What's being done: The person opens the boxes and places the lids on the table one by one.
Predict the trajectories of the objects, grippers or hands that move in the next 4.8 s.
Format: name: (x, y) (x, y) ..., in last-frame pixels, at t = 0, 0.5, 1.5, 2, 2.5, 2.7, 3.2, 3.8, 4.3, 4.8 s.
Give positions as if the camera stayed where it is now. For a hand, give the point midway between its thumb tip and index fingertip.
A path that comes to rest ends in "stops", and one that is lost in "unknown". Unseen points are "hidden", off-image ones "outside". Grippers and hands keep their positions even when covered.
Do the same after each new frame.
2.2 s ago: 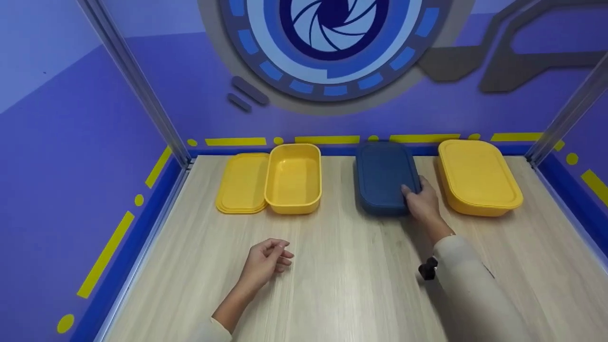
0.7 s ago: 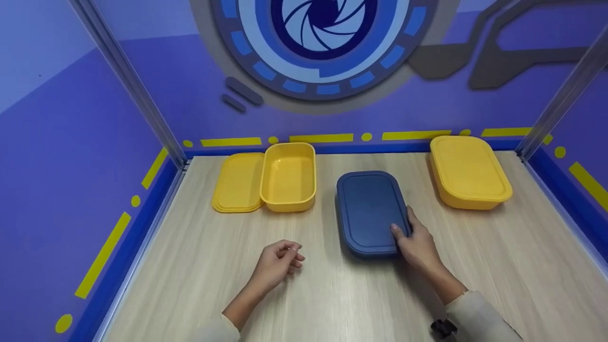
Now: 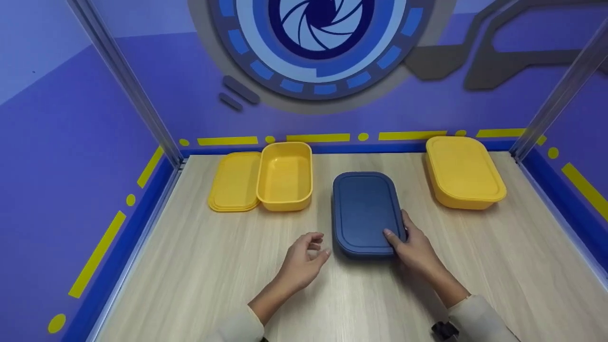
left hand: (331, 244) (349, 239) (368, 248) (374, 249) stops
right hand: (397, 222) (391, 225) (386, 243) (386, 242) (385, 242) (385, 243) (385, 241) (390, 236) stops

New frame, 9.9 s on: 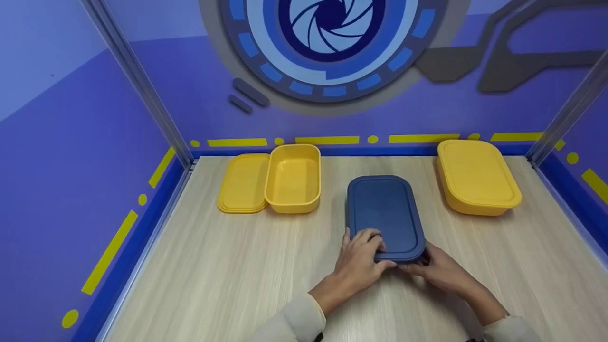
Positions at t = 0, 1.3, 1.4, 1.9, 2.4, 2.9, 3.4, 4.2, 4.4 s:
dark blue box lid: (385, 218) (384, 207) (381, 204) (372, 196) (368, 193) (366, 195) (364, 204) (362, 209) (359, 211)
dark blue box base: (384, 224) (385, 225) (386, 225) (390, 222) (393, 220) (397, 218) (406, 214) stops
left hand: (392, 260) (394, 247) (394, 245) (383, 238) (378, 233) (367, 228) (360, 232) (358, 234) (354, 234)
right hand: (405, 249) (408, 247) (409, 247) (407, 248) (413, 245) (418, 244) (428, 240) stops

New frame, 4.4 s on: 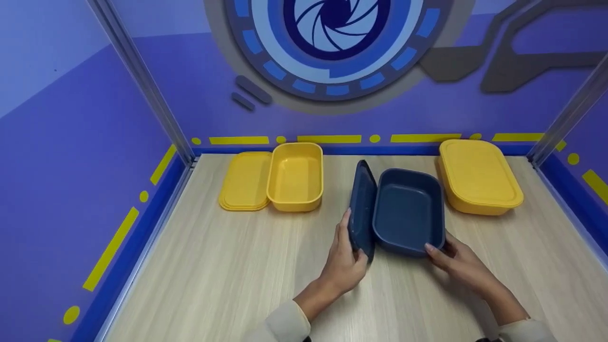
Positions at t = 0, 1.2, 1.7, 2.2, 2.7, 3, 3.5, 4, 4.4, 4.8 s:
dark blue box lid: (362, 209) (348, 215) (345, 216) (347, 217) (348, 221) (348, 224) (348, 225) (349, 225) (348, 225) (349, 219)
left hand: (357, 232) (330, 231) (330, 233) (337, 236) (339, 239) (341, 246) (342, 251) (336, 251) (349, 269) (349, 261)
right hand: (431, 236) (433, 235) (432, 234) (435, 233) (438, 233) (440, 234) (444, 234) (434, 256) (414, 249) (417, 240)

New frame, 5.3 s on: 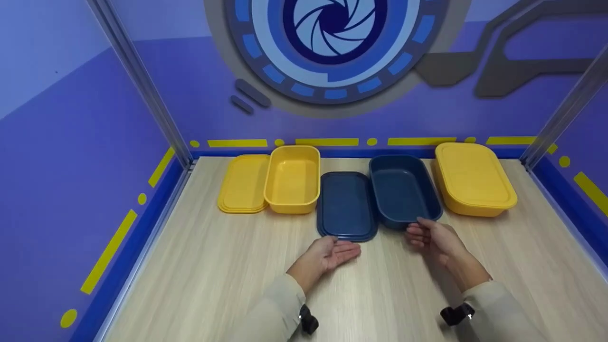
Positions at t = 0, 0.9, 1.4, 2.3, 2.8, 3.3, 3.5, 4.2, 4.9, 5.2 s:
dark blue box lid: (346, 205) (345, 187) stops
dark blue box base: (405, 192) (401, 178) stops
large yellow lidded box: (475, 179) (475, 179) (475, 179) (475, 179) (475, 179) (474, 178) (474, 178) (482, 203) (479, 215) (479, 215)
left hand: (348, 244) (344, 219) (344, 220) (348, 223) (359, 265) (334, 273) (331, 272) (312, 268) (315, 266) (328, 262)
right hand: (415, 225) (411, 209) (410, 209) (422, 216) (486, 202) (499, 189) (497, 190) (506, 222) (514, 222) (513, 218)

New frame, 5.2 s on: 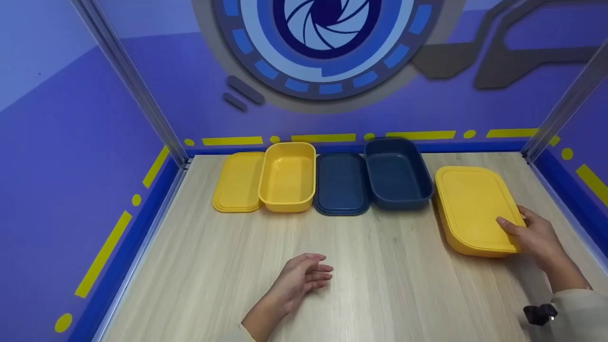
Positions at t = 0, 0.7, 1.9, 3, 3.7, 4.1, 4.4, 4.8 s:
left hand: (324, 261) (342, 264) (406, 254) (449, 243) (453, 246) stops
right hand: (513, 213) (514, 224) (472, 245) stops

